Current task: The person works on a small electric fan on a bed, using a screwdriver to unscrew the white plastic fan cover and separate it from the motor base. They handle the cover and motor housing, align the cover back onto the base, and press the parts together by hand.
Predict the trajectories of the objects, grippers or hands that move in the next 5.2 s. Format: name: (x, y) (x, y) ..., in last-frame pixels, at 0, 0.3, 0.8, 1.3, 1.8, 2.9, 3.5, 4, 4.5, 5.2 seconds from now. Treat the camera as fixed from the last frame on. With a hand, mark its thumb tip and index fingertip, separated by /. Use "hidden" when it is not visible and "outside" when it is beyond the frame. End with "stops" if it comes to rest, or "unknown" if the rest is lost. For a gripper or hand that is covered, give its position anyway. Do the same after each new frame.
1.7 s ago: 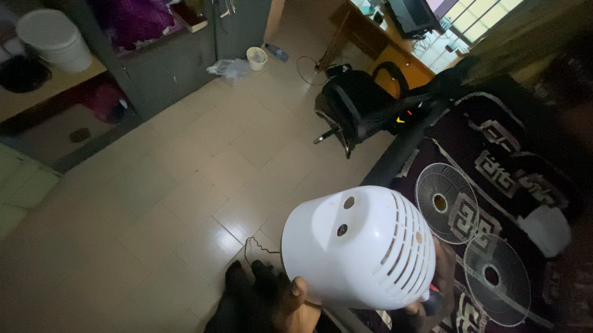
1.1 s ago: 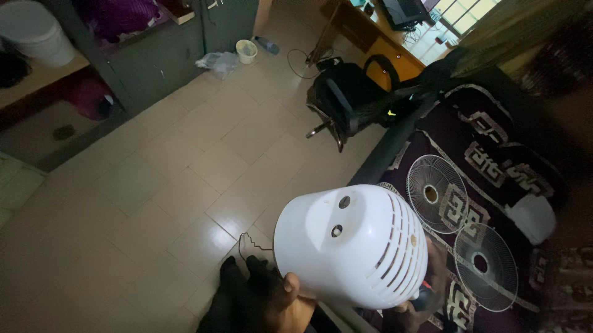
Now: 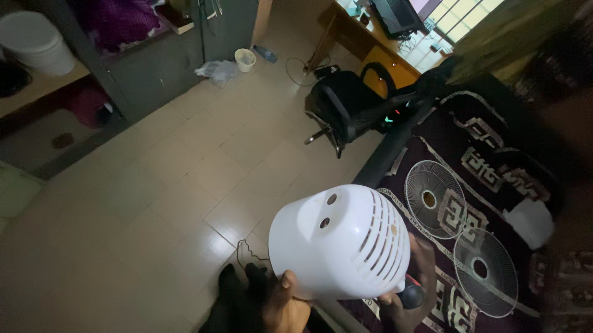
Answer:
white plastic fan motor cover: (339, 242) (339, 245) (344, 248) (348, 253) (344, 254) (348, 237) (344, 243) stops
black and red screwdriver: (411, 294) (411, 298) (420, 301) (426, 308) (422, 308) (432, 294) (411, 303) (402, 308) (402, 313) (407, 307)
left hand: (290, 282)/(301, 262) (289, 280)/(297, 248) (294, 290)/(304, 260) (300, 297)/(311, 273) (297, 293)/(309, 271) (294, 273)/(300, 271) (273, 246)/(314, 228) (267, 249)/(298, 232) (270, 252)/(300, 232) (277, 253)/(299, 233)
right hand: (383, 290)/(407, 233) (380, 294)/(407, 234) (392, 300)/(417, 238) (401, 308)/(420, 240) (389, 304)/(418, 245) (401, 290)/(420, 227) (363, 303)/(409, 247) (351, 308)/(400, 254) (357, 305)/(404, 257) (367, 305)/(411, 253)

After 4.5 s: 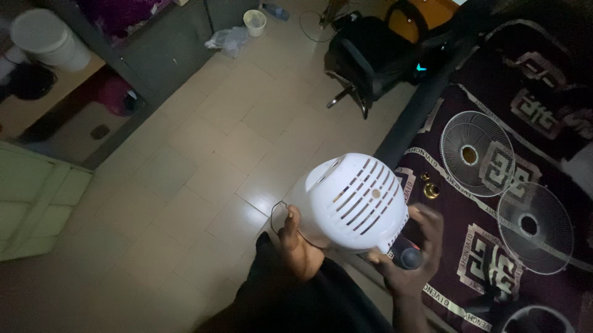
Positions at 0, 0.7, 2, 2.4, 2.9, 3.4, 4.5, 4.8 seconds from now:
black and red screwdriver: (407, 254) (412, 250) (424, 250) (418, 250) (418, 248) (421, 246) (417, 239) (415, 243)
left hand: (289, 210)/(318, 193) (297, 211)/(319, 194) (310, 210)/(334, 192) (309, 208)/(332, 191) (308, 210)/(334, 191) (309, 207)/(336, 188) (307, 207)/(328, 189) (307, 208)/(327, 191)
right hand: (366, 250)/(410, 208) (376, 250)/(418, 204) (384, 239)/(427, 203) (384, 241)/(424, 205) (379, 241)/(422, 203) (384, 238)/(424, 199) (378, 237)/(413, 187) (374, 238)/(412, 190)

